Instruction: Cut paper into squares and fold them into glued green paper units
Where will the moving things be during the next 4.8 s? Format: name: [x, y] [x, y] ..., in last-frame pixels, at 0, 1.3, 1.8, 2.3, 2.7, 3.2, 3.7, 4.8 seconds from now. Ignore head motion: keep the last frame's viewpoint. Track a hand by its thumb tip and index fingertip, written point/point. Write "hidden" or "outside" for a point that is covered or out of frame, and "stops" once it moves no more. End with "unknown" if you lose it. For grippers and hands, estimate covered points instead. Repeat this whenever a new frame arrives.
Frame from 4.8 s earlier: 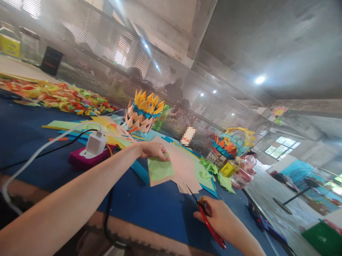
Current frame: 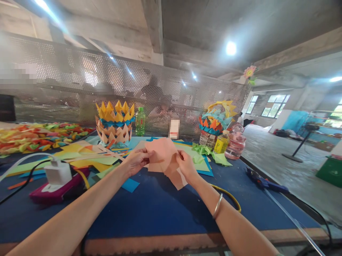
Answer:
small stack of peach paper: [162, 151] [168, 152] [170, 154] [167, 155] [168, 157] [168, 156] [168, 156] [162, 158]
right hand: [176, 154]/[172, 154] [166, 159]/[168, 152] unknown

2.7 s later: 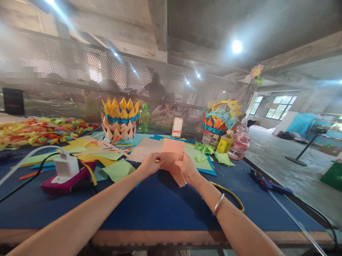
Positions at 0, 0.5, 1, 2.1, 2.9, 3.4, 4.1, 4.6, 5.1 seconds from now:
red and yellow scissors: [227, 193] [227, 193] [227, 193] [227, 193] [227, 193] [227, 193] [222, 195] [219, 197] [197, 169]
small stack of peach paper: [172, 154] [171, 154] [171, 153] [166, 155] [172, 147] [171, 148] [168, 150] [167, 150] [161, 144]
left hand: [167, 162]/[164, 163] [171, 157]/[168, 152] [168, 158]/[169, 154] [166, 159]/[165, 157] [173, 153]/[173, 163] [168, 155]/[170, 155] [166, 150]/[167, 156] [166, 148]/[168, 159] [159, 142]/[164, 152]
right hand: [175, 163]/[173, 156] [173, 161]/[171, 154] [172, 162]/[172, 155] [170, 157]/[172, 161] [176, 151]/[175, 155] [178, 153]/[184, 144] [185, 146]/[188, 140] [229, 204]/[224, 196] [190, 171]/[190, 160]

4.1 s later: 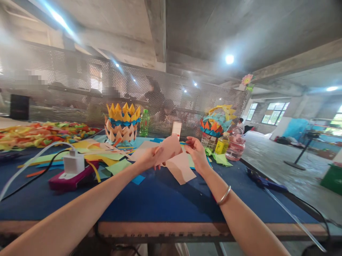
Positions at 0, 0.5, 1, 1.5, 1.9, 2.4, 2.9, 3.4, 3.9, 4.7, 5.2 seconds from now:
red and yellow scissors: [222, 192] [218, 192] [196, 164] [175, 159] [176, 162] [176, 163] [182, 158] [181, 160] [180, 160] [179, 164] [179, 164]
small stack of peach paper: [168, 149] [167, 149] [162, 143] [152, 138] [158, 142] [159, 144] [163, 146] [163, 148] [163, 149] [157, 140] [161, 145]
left hand: [166, 149]/[168, 155] [167, 146]/[168, 157] [160, 141]/[165, 151] [150, 136]/[157, 143] [157, 140]/[164, 147] [158, 142]/[165, 150] [162, 144]/[167, 152] [164, 147]/[169, 154] [164, 147]/[168, 155] [156, 138]/[162, 146] [160, 142]/[167, 152]
right hand: [185, 145]/[187, 140] [228, 199]/[223, 193] [189, 166]/[189, 158] [168, 153]/[172, 158] [171, 155]/[172, 161] [171, 156]/[172, 162] [175, 153]/[180, 148] [173, 156]/[178, 150] [172, 156]/[177, 151] [168, 157]/[175, 166] [170, 155]/[174, 164]

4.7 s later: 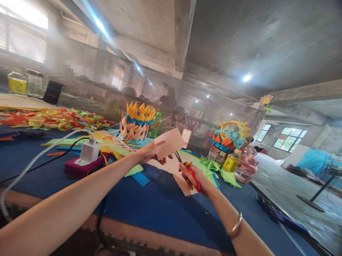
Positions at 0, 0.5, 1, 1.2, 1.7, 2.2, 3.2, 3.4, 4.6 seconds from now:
small stack of peach paper: [169, 144] [172, 149] [172, 149] [172, 149] [172, 149] [173, 151] [173, 159] [173, 159] [176, 164]
left hand: [169, 141]/[172, 150] [172, 146]/[176, 157] [173, 147]/[176, 157] [173, 147]/[176, 156] [173, 146]/[176, 157] [175, 148]/[178, 159] [178, 154]/[180, 168] [179, 155]/[180, 168] [182, 158]/[184, 173]

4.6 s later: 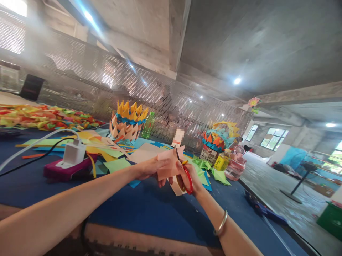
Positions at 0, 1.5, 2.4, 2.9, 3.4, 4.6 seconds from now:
red and yellow scissors: [185, 174] [192, 190] stops
small stack of peach paper: [168, 164] [160, 151] [158, 144] [158, 143] [158, 141] [189, 149]
peach paper offcut: [181, 151] hidden [165, 170] [130, 138] hidden hidden
left hand: [174, 159]/[176, 173] [164, 147]/[167, 156] [161, 140]/[165, 150] unknown

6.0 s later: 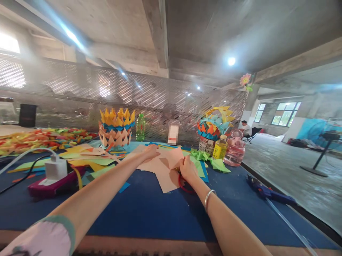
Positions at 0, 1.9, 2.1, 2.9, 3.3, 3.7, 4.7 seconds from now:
small stack of peach paper: hidden [175, 160] [174, 159] [169, 157] [153, 187] [151, 193] [151, 193]
long peach paper strip: [165, 175] [165, 171] [156, 157] [148, 160] [147, 153] [152, 152] [150, 161]
left hand: [160, 152]/[159, 149] [164, 154]/[162, 153] [154, 146]/[151, 147] [143, 150]/[144, 150] [139, 152]/[140, 152] [140, 152]/[140, 151] [139, 161]/[140, 160]

